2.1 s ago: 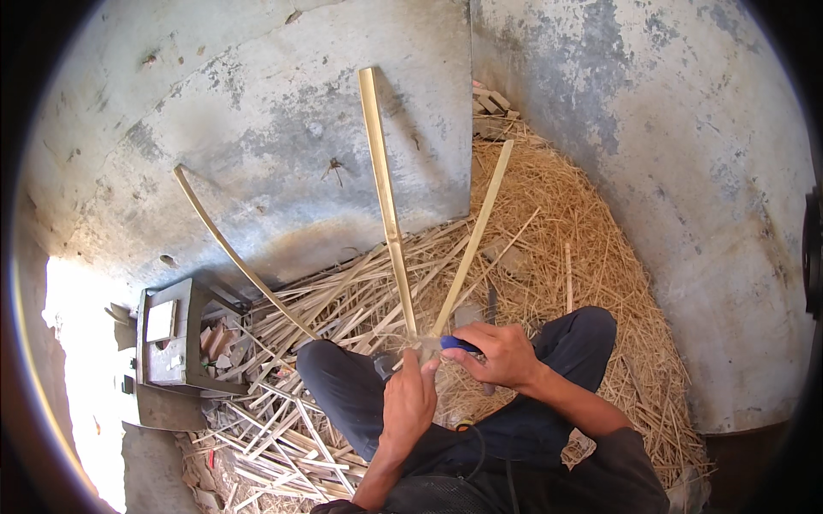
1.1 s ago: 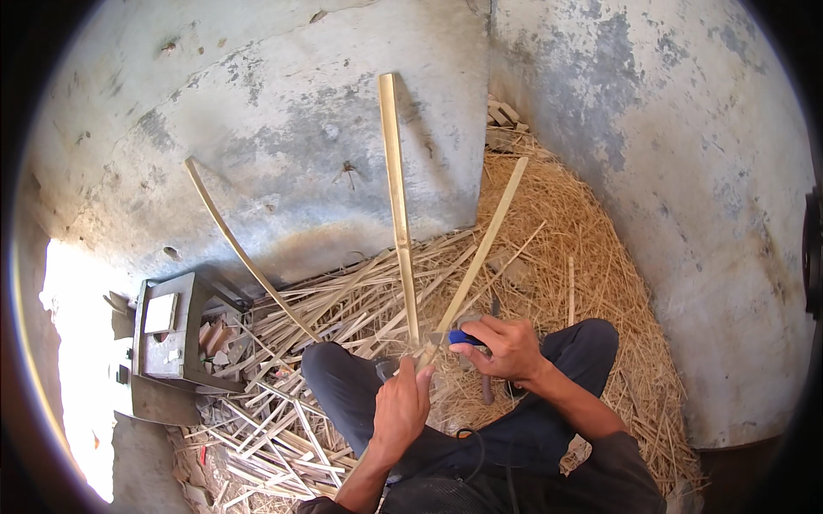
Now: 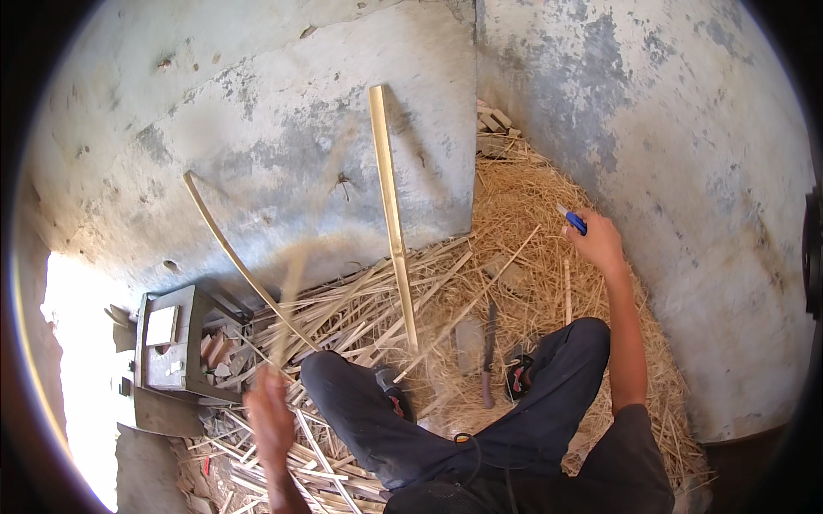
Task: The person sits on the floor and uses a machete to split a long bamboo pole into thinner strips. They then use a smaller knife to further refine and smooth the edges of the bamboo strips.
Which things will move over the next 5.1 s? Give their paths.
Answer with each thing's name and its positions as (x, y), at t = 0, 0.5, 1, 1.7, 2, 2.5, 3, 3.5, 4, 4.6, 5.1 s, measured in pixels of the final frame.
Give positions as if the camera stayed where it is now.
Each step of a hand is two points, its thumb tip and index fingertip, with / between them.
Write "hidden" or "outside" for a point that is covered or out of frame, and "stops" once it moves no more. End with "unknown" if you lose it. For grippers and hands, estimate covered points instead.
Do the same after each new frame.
long bamboo strip: (294, 270) (181, 347) (339, 298) (462, 298) (502, 315) (509, 304) (528, 229) (538, 214) (538, 200) (517, 206) (503, 211)
small blue-handled knife: (574, 221) (537, 265) (527, 318) (625, 276) (620, 270) (631, 235) (534, 327) (488, 359) (497, 346) (508, 314) (499, 309)
left hand: (272, 376)/(282, 385) (69, 387)/(73, 344) (208, 334)/(236, 307) (404, 396)/(399, 376) (352, 389)/(313, 340) (380, 411)/(358, 398) (464, 387)/(452, 384) (474, 383)/(477, 375) (470, 370)/(472, 377) (462, 370)/(454, 382) (450, 378)/(440, 393)
right hand: (566, 226)/(576, 221) (523, 270)/(526, 259) (527, 300)/(501, 295) (630, 252)/(619, 246) (623, 245)/(608, 242) (641, 202)/(617, 200) (525, 330)/(529, 315) (479, 371)/(490, 349) (490, 356)/(504, 337) (501, 324)/(512, 309) (491, 318)/(503, 303)

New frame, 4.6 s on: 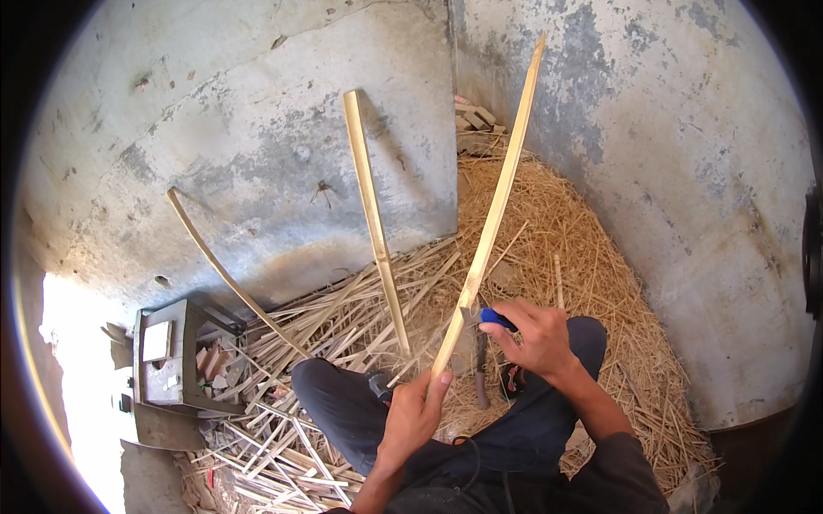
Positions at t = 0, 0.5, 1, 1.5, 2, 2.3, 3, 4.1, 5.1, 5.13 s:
long bamboo strip: (498, 206) (484, 212) (488, 206) (493, 199) (494, 205) (488, 201) (523, 250) (488, 213) (497, 214) (498, 214)
small blue-handled knife: (491, 317) (483, 313) (487, 318) (487, 319) (487, 321) (484, 317) (573, 241) (467, 343) (484, 347) (480, 349)
left hand: (447, 375)/(441, 388) (436, 384)/(428, 398) (428, 382)/(431, 404) (431, 390)/(426, 404) (427, 391)/(426, 413) (424, 390)/(425, 411) (424, 412)/(420, 427) (426, 393)/(419, 407) (428, 398)/(425, 405) (430, 398)/(426, 404)
right hand: (484, 328)/(495, 312) (474, 323)/(487, 306) (474, 325)/(479, 311) (476, 330)/(487, 312) (474, 329)/(489, 312) (473, 325)/(489, 309) (561, 239)/(564, 241) (459, 354)/(471, 334) (469, 361)/(482, 340) (467, 361)/(480, 339)

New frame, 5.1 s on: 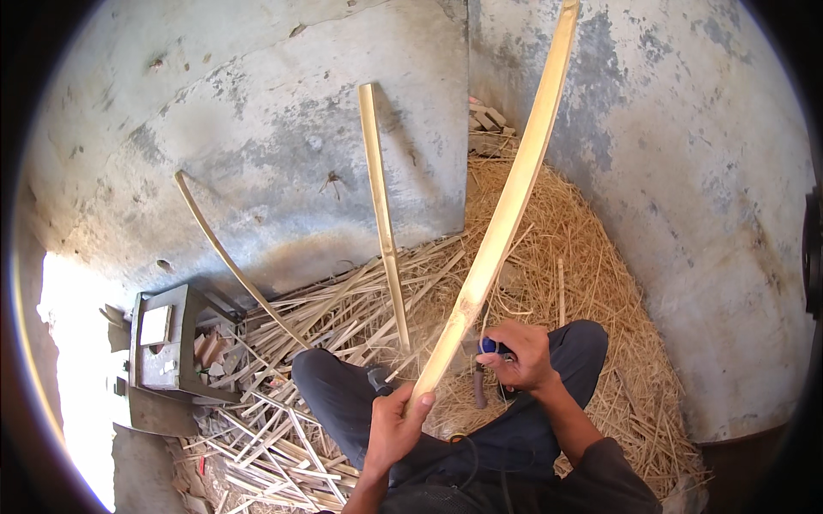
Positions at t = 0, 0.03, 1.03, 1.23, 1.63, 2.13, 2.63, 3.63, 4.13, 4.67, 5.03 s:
long bamboo strip: (508, 213) (509, 214) (525, 274) (492, 226) (507, 217) (502, 220) (502, 246) (508, 246) (505, 277) (491, 334) (449, 251)
small blue-handled knife: (489, 344) (485, 346) (574, 253) (546, 284) (479, 344) (483, 333) (527, 278) (511, 294) (558, 234) (622, 191) (601, 205)
left hand: (431, 393)/(426, 400) (432, 393)/(428, 399) (416, 424)/(410, 436) (410, 403)/(406, 416) (429, 393)/(422, 403) (432, 394)/(420, 405) (427, 411)/(418, 419) (436, 395)/(429, 387) (427, 421)/(424, 415) (406, 448)/(405, 443) (389, 392)/(413, 403)
right hand: (474, 357)/(487, 337) (472, 357)/(486, 336) (565, 246)/(567, 248) (534, 285)/(538, 282) (470, 355)/(481, 337) (471, 343)/(486, 327) (506, 289)/(518, 277) (498, 302)/(510, 287) (545, 235)/(551, 229) (612, 180)/(612, 190) (591, 201)/(594, 202)

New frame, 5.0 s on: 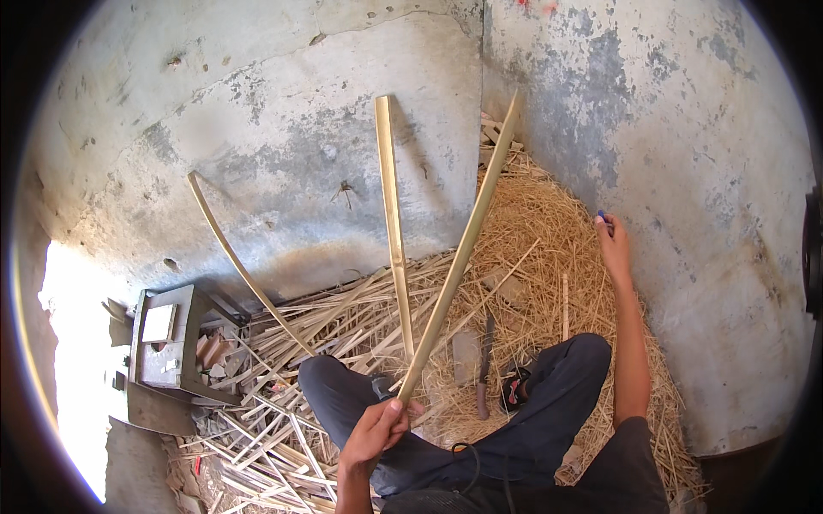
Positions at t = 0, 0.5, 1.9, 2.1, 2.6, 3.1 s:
long bamboo strip: (459, 263) (505, 229) (503, 237) (503, 233) (496, 233) (515, 271)
small blue-handled knife: (606, 221) (486, 343) (494, 346) (475, 361) (470, 358) (569, 258)
left hand: (396, 399)/(419, 411) (438, 377)/(442, 372) (440, 389)/(433, 385) (441, 385)/(437, 382) (439, 383)/(440, 380) (435, 412)/(438, 412)
right hand: (596, 217)/(599, 218) (480, 354)/(489, 334) (482, 355)/(493, 338) (464, 372)/(475, 354) (462, 369)/(472, 349) (548, 268)/(553, 262)

